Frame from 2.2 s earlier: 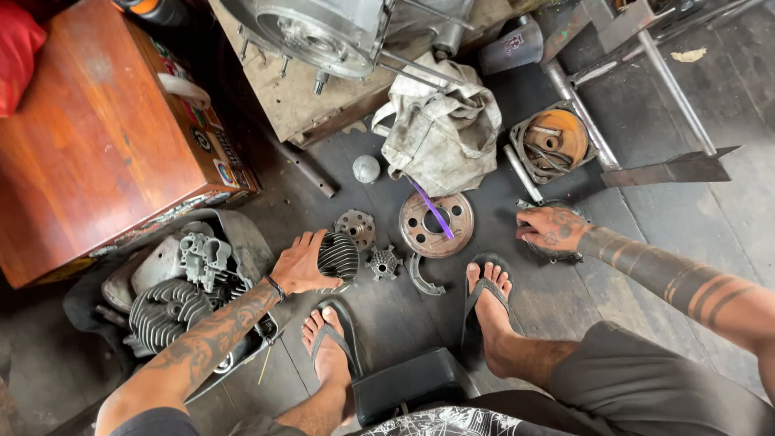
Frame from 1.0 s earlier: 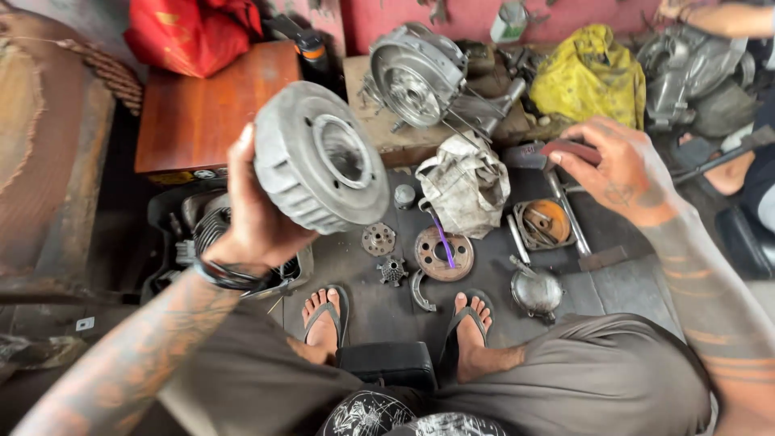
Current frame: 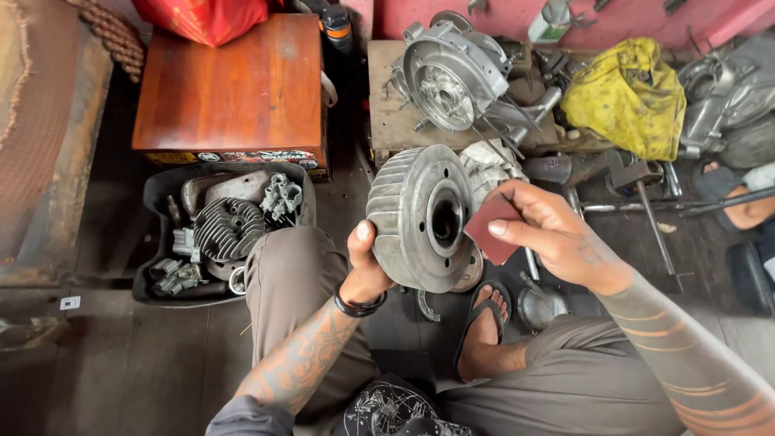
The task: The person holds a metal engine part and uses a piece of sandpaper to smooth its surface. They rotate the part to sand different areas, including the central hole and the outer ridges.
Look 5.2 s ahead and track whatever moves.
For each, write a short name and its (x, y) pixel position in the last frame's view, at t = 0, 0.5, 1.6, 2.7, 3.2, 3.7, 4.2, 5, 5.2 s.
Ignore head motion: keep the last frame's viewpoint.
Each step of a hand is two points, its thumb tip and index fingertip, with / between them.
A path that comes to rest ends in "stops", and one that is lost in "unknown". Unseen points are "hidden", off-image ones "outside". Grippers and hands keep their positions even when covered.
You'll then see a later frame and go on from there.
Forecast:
finned metal cylinder head: (421, 218) (410, 217) (430, 230) (425, 244) (426, 244) (428, 242) (428, 241) (436, 240) (436, 238)
folded reddish sandpaper: (494, 228) (535, 190) (492, 230) (474, 261) (474, 270) (478, 278) (481, 257) (477, 253) (470, 245)
left hand: (359, 220)/(421, 193) (350, 211)/(412, 185) (366, 203)/(429, 190) (382, 228)/(439, 224) (381, 216)/(433, 212) (379, 215)/(432, 208) (396, 200)/(436, 212) (395, 191)/(443, 212) (394, 192)/(440, 212)
right hand: (493, 226)/(481, 222) (548, 186)/(481, 169) (487, 225)/(474, 221) (481, 250)/(458, 248) (463, 278)/(457, 260) (477, 274)/(460, 259) (470, 261)/(457, 261) (471, 256)/(455, 254) (485, 243)/(460, 234)

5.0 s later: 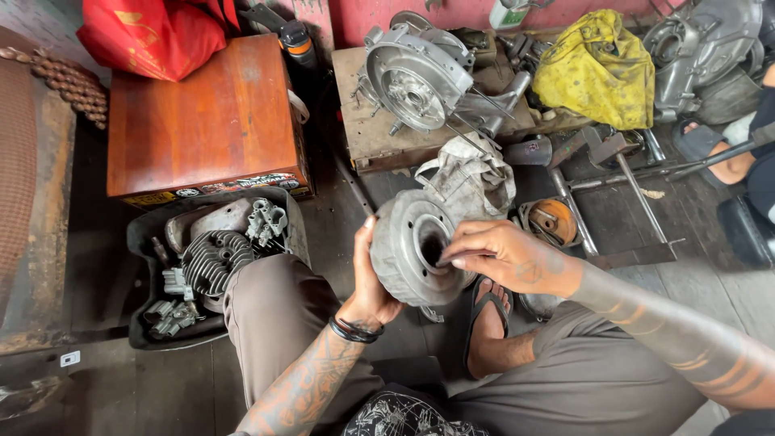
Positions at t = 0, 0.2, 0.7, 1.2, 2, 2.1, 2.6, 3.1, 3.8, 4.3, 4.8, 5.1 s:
folded reddish sandpaper: (460, 257) (453, 249) (452, 250) (449, 260) (442, 262) (443, 258) (446, 265) (453, 259) (454, 268) (460, 267) (457, 253) (451, 255)
left hand: (370, 207)/(424, 218) (369, 207)/(421, 218) (368, 212)/(422, 222) (360, 214)/(398, 214) (373, 219)/(401, 212) (376, 224)/(404, 215) (377, 232)/(405, 223) (376, 210)/(417, 222) (386, 212)/(418, 227) (391, 215)/(430, 234) (388, 226)/(398, 196) (385, 243)/(401, 196)
right hand: (455, 260)/(438, 261) (467, 245)/(441, 239) (463, 250)/(440, 242) (448, 260)/(433, 259) (449, 258)/(433, 255) (444, 264)/(429, 257) (444, 275)/(426, 269) (451, 267)/(449, 278) (444, 277)/(436, 282) (452, 279)/(441, 279) (447, 270)/(436, 270) (446, 266)/(432, 263)

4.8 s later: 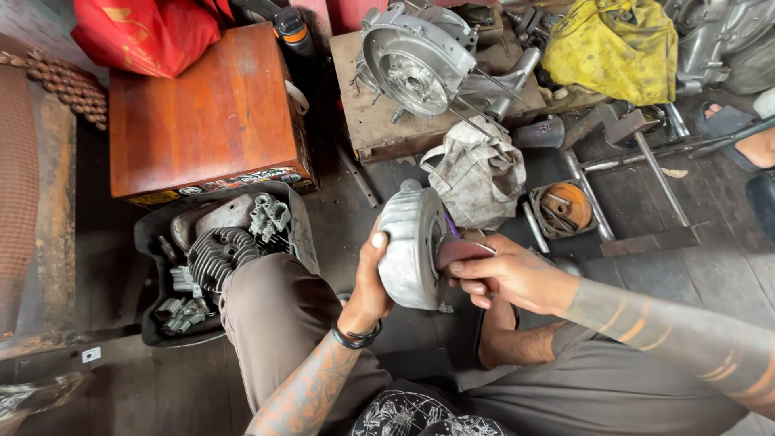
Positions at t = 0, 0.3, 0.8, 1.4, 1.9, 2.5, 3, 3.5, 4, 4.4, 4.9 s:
finned metal cylinder head: (411, 248) (408, 251) (402, 243) (401, 242) (402, 244) (390, 249) (394, 243) (402, 239) (398, 240) (402, 243) (404, 251)
folded reddish sandpaper: (461, 252) (454, 255) (457, 249) (440, 250) (452, 255) (440, 256) (445, 250) (451, 232) (492, 199) (496, 212) (508, 225)
left hand: (386, 228)/(398, 194) (382, 247)/(399, 195) (386, 242)/(391, 191) (374, 227)/(402, 203) (362, 225)/(410, 211) (368, 244)/(383, 194) (355, 210)/(407, 206) (355, 210)/(409, 204) (339, 215)/(409, 206) (344, 231)/(401, 208) (337, 230)/(400, 213)
right hand: (451, 270)/(440, 270) (449, 267)/(434, 264) (445, 265)/(437, 265) (444, 255)/(430, 254) (451, 247)/(429, 246) (443, 244)/(427, 248) (448, 252)/(433, 246) (461, 226)/(448, 224) (486, 205)/(480, 195) (497, 216)/(493, 225) (501, 236)/(485, 229)

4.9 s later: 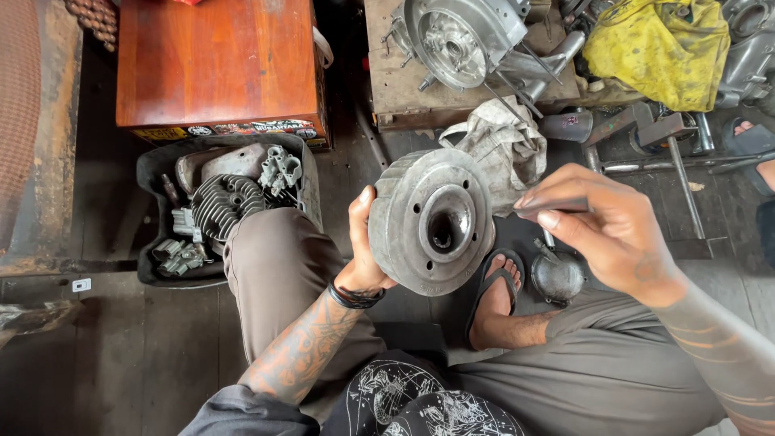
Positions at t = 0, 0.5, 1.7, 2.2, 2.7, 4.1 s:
finned metal cylinder head: (431, 222) (424, 231) (428, 233) (436, 230) (438, 233) (436, 237)
folded reddish sandpaper: (552, 207) (516, 259) (484, 263) (498, 259) (498, 265) (494, 266)
left hand: (364, 189)/(432, 181) (355, 225)/(418, 190) (366, 205)/(432, 194) (374, 192)/(435, 185) (373, 199)/(436, 191) (379, 212)/(446, 201)
right hand: (544, 218)/(526, 209) (509, 254)/(492, 240) (482, 257)/(462, 247) (499, 240)/(471, 241) (498, 246)/(475, 250) (494, 253)/(474, 252)

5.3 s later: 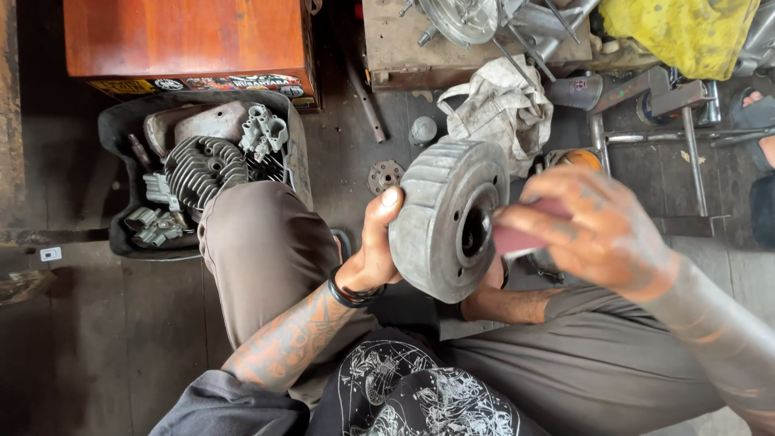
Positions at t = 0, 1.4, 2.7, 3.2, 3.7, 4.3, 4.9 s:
folded reddish sandpaper: (527, 230) (530, 226) (526, 232) (528, 225) (508, 251) (528, 223) (511, 244)
right hand: (534, 206)/(507, 207) (536, 200)/(509, 204) (527, 205)/(507, 214) (524, 206)/(503, 203) (504, 234)/(493, 231) (551, 204)/(509, 206) (515, 229)/(499, 226)

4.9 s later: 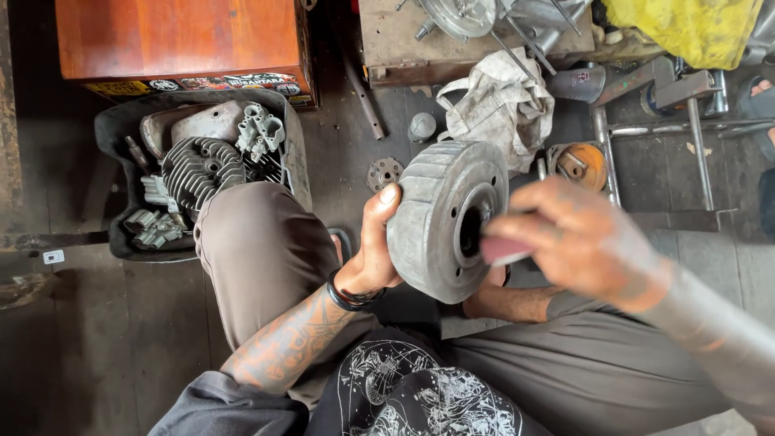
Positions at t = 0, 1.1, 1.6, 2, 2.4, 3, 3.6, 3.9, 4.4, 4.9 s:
finned metal cylinder head: (447, 222) (447, 221) (449, 219) (448, 216) (445, 213) (452, 245) (450, 231) (448, 219) (445, 210) (445, 213)
folded reddish sandpaper: (507, 246) (501, 237) (510, 214) (500, 207) (566, 175) (632, 172) (620, 172) (565, 243) (518, 227) (500, 206)
left hand: (386, 188)/(461, 177) (385, 182)/(458, 177) (390, 181)/(466, 177) (388, 181)/(459, 178) (376, 169)/(440, 153) (372, 176)/(436, 162) (364, 189)/(430, 176) (366, 187)/(431, 178) (376, 190)/(449, 162) (399, 230)/(430, 126)
right hand: (512, 230)/(496, 227) (521, 220)/(488, 218) (513, 202)/(501, 191) (512, 217)/(494, 206) (554, 192)/(549, 186) (614, 183)/(624, 163) (699, 141)/(611, 151) (564, 206)/(541, 197) (519, 212)/(516, 201) (476, 203)/(489, 155)

